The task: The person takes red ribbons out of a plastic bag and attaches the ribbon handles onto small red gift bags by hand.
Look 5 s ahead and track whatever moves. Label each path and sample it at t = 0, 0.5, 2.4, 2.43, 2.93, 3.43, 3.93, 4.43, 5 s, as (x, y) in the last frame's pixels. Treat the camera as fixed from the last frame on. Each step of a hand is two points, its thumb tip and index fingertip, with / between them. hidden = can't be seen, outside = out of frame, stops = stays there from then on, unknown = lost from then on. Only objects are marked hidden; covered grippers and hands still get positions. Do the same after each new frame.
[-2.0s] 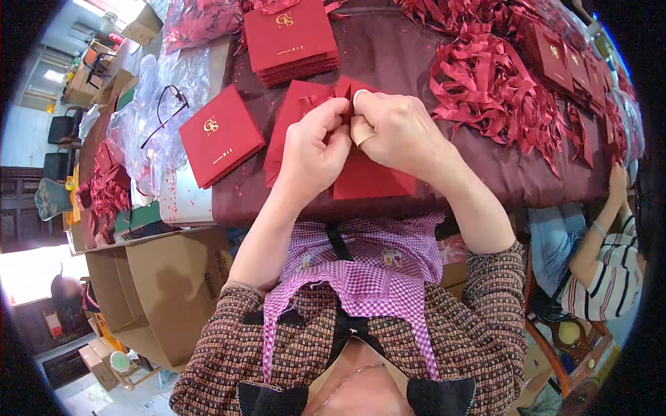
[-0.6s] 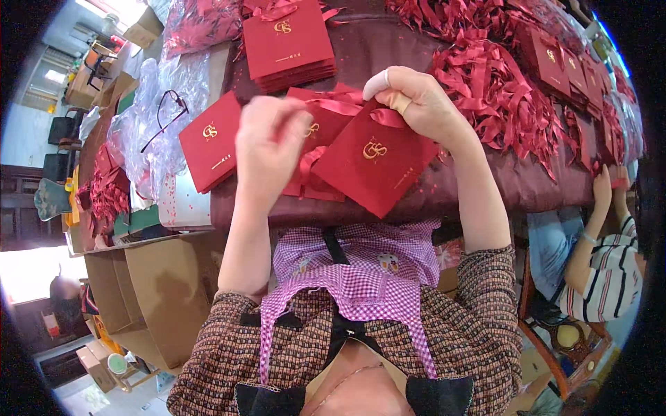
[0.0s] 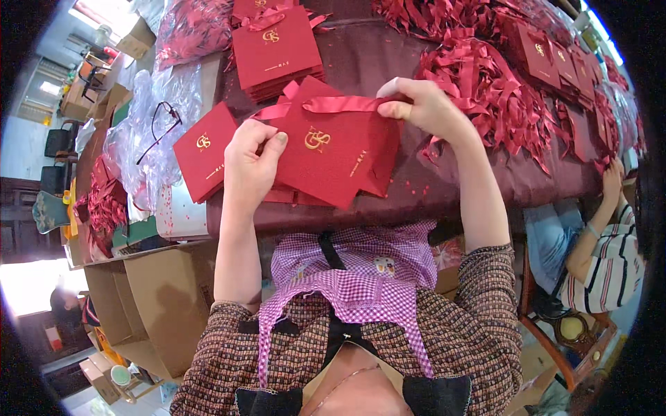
red gift bag with gold logo: (327, 146) (330, 143) (351, 128) (351, 128) (354, 124) (360, 127) (357, 168) (354, 245) (365, 179)
red satin ribbon handle: (346, 104) (371, 87) (344, 113) (343, 113) (349, 110) (360, 109) (364, 128) (355, 230) (322, 115)
left hand: (284, 138)/(277, 138) (293, 127)/(284, 133) (324, 163)/(325, 142) (324, 163)/(325, 142) (327, 157)/(328, 143) (326, 160)/(332, 143) (328, 175)/(330, 167) (329, 211)/(334, 205) (255, 134)/(266, 128)
right hand: (384, 108)/(380, 96) (489, 97)/(454, 74) (339, 157)/(347, 154) (339, 157)/(347, 153) (337, 154)/(344, 150) (345, 157)/(354, 151) (363, 175)/(361, 152) (366, 212)/(360, 206) (393, 135)/(392, 135)

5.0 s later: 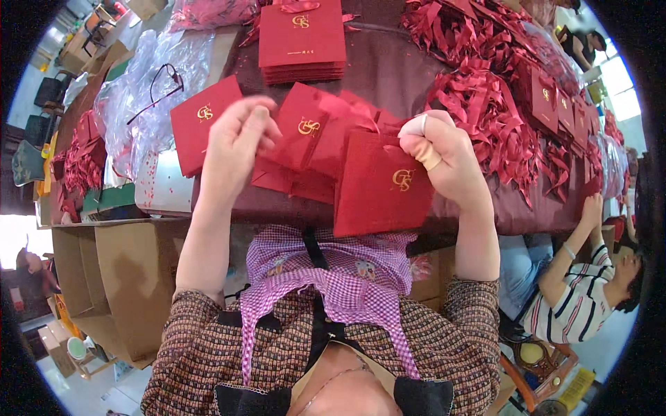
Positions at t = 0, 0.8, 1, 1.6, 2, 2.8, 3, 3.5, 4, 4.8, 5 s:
red gift bag with gold logo: (383, 182) (440, 25) outside (386, 58) stops
red gift bag with gold logo: (341, 133) (341, 133) (341, 133) (341, 133) (365, 147) (353, 159) (353, 160) (358, 167) stops
red satin ribbon handle: (349, 110) (385, 17) (388, 23) (394, 36) stops
left hand: (269, 114)/(280, 111) (304, 93)/(336, 100) (304, 114)/(301, 110) (349, 130)/(327, 112) (338, 120)/(323, 114) (330, 129)/(328, 114) (332, 134)/(331, 116) (335, 138)/(338, 126) (328, 134)/(330, 120) (332, 141)/(334, 125) (330, 141)/(331, 124)
right hand: (408, 145)/(408, 145) (483, 79)/(471, 46) (456, 31)/(444, 6) (436, 130)/(422, 122) (436, 171)/(432, 159) (355, 138)/(359, 134) (355, 138)/(360, 136) (355, 140)/(364, 138) stops

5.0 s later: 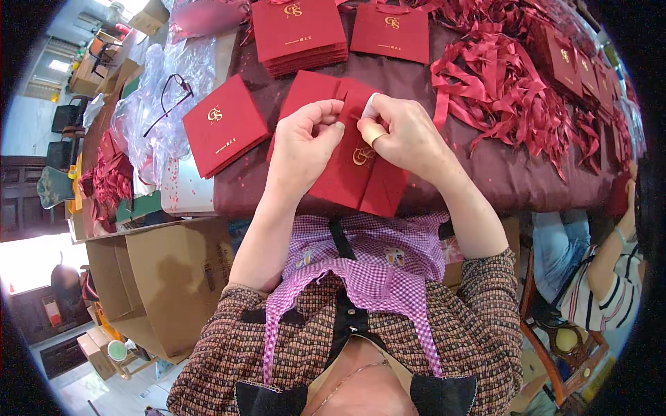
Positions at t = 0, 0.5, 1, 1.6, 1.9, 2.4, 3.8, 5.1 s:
red gift bag with gold logo: (360, 153) (361, 158) (359, 161) (355, 150) (355, 150) (357, 150) (379, 165) (361, 155)
red satin ribbon handle: (354, 119) (353, 119) (359, 114) (353, 123) (352, 123) (348, 120) (373, 134) (372, 113)
left hand: (340, 125)/(339, 108) (344, 125)/(344, 113) (339, 126)/(341, 117) (337, 125)/(337, 114) (336, 124)/(338, 113) (338, 122)/(338, 114) (344, 134)/(348, 129) (323, 135)/(313, 133)
right hand: (367, 123)/(375, 122) (364, 123)/(371, 122) (371, 119)/(377, 116) (363, 128)/(371, 127) (363, 129)/(370, 127) (360, 124)/(367, 124) (369, 115)/(354, 103) (424, 126)/(419, 112)

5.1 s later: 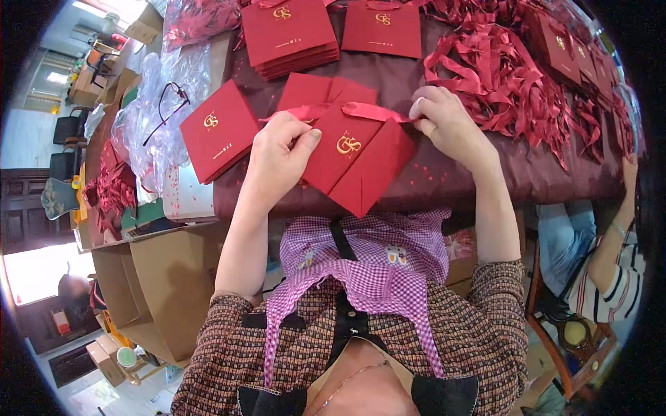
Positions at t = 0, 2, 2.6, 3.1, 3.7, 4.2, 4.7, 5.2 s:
red gift bag with gold logo: (357, 154) (359, 112) (369, 108) (366, 116) (378, 200) (373, 199) (372, 157) (354, 140)
red satin ribbon handle: (366, 111) (351, 90) (362, 91) (365, 99) (378, 199) (328, 128) (259, 107) (302, 88)
left hand: (317, 136)/(308, 135) (323, 130)/(331, 114) (327, 135)/(334, 124) (332, 142)/(334, 134) (331, 150)/(333, 153) (301, 106)/(335, 116) (309, 122)/(310, 110) (311, 109)/(312, 105)
right hand: (420, 122)/(414, 107) (345, 137)/(353, 135) (341, 138)/(352, 138) (354, 149)/(369, 146) (376, 159)/(376, 152) (379, 152)/(380, 147) (439, 120)/(434, 100) (480, 137)/(477, 125)

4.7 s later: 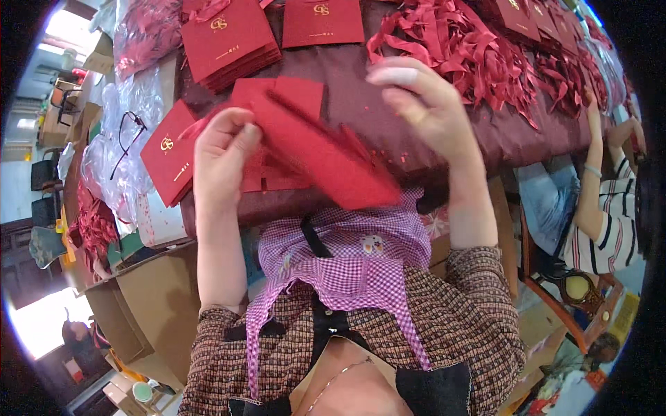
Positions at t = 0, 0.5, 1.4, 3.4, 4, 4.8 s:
red gift bag with gold logo: (323, 151) (304, 136) (293, 147) (305, 161) (317, 166) (303, 169)
red satin ribbon handle: (203, 123) (244, 95) (240, 108) (265, 106) (272, 106) (261, 138)
red satin ribbon handle: hidden (418, 87) (290, 111) (297, 125) (326, 133) (274, 110)
left hand: (254, 127)/(253, 115) (255, 115)/(257, 109) (264, 127)/(263, 112) (282, 131)/(287, 113) (291, 133)/(293, 128) (217, 110)/(230, 110)
right hand: (386, 100)/(376, 81) (437, 109)/(431, 98) (294, 120)/(303, 117) (309, 135)/(318, 128) (317, 111)/(307, 105) (327, 107)/(330, 103)

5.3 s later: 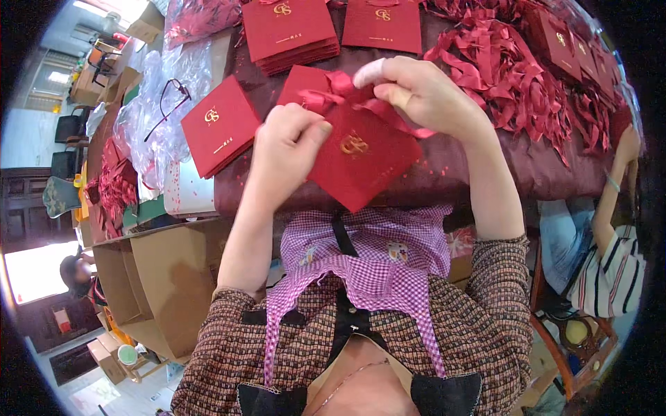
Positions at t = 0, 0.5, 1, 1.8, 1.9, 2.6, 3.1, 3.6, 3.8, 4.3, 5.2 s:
red gift bag with gold logo: (361, 154) (334, 128) (320, 120) (323, 112) (329, 110) (355, 111) (352, 114) (355, 108) stops
red satin ribbon handle: (335, 85) (292, 80) (287, 76) (279, 71) (283, 70) (305, 78) (307, 79) (310, 75) (312, 74) (301, 74) (308, 71)
red satin ribbon handle: (383, 112) (346, 72) (327, 66) (365, 59) (372, 60) (345, 90) (346, 91) (352, 88) (354, 86) (347, 86) (354, 89)
left hand: (320, 128)/(315, 123) (285, 105)/(290, 109) (265, 99)/(273, 103) (273, 91)/(283, 97) (283, 88)/(292, 94) (314, 125)/(307, 118) (313, 134)/(311, 126) (316, 135)/(314, 125) (318, 133)/(319, 123) (321, 130)/(323, 121) (321, 128)/(327, 126)
right hand: (383, 91)/(363, 77) (406, 126)/(402, 91) (397, 98)/(388, 86) (441, 69)/(427, 55) (460, 75)/(439, 57) (363, 142)/(359, 125) (344, 141)/(347, 136) (342, 137)/(353, 137) (341, 135)/(354, 136) (342, 134)/(353, 135) (354, 136)/(358, 135)

